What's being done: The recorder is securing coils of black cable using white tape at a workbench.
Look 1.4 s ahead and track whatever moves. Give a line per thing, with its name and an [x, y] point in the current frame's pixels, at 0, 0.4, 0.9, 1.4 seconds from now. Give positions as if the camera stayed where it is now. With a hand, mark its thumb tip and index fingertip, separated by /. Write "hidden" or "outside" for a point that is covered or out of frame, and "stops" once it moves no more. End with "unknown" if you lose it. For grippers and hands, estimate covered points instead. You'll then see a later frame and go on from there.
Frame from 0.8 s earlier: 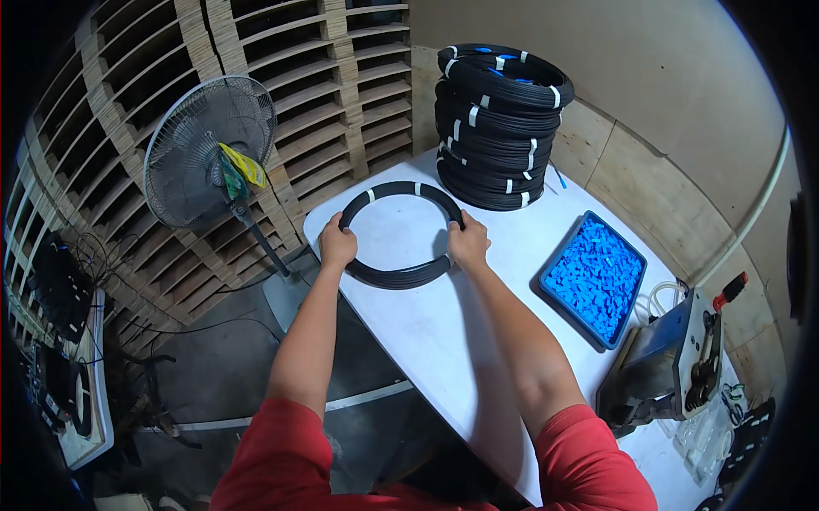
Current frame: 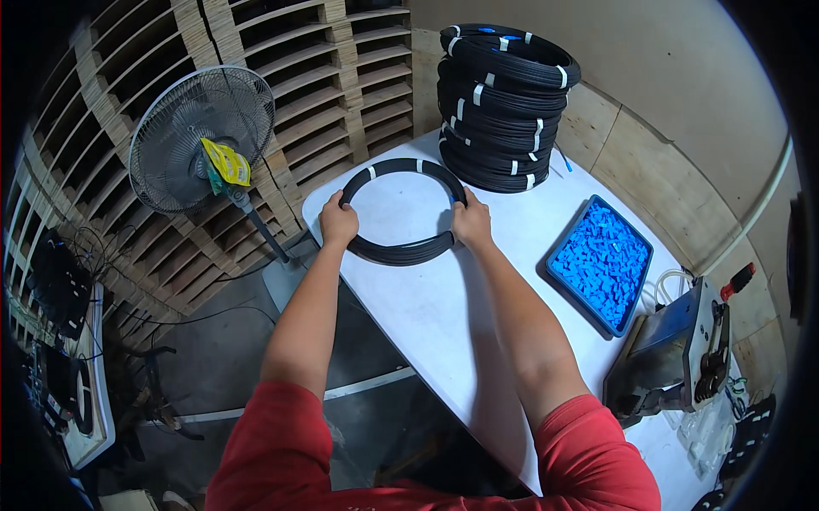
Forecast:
black cable coil with white tape: [403, 211] [399, 212] [397, 211] [478, 292]
left hand: [344, 205]/[338, 192] [343, 205]/[337, 191] [346, 199]/[338, 188] [737, 368]/[745, 339]
right hand: [457, 204]/[465, 190] [457, 204]/[462, 187] [458, 207]/[464, 196] [700, 396]/[722, 374]

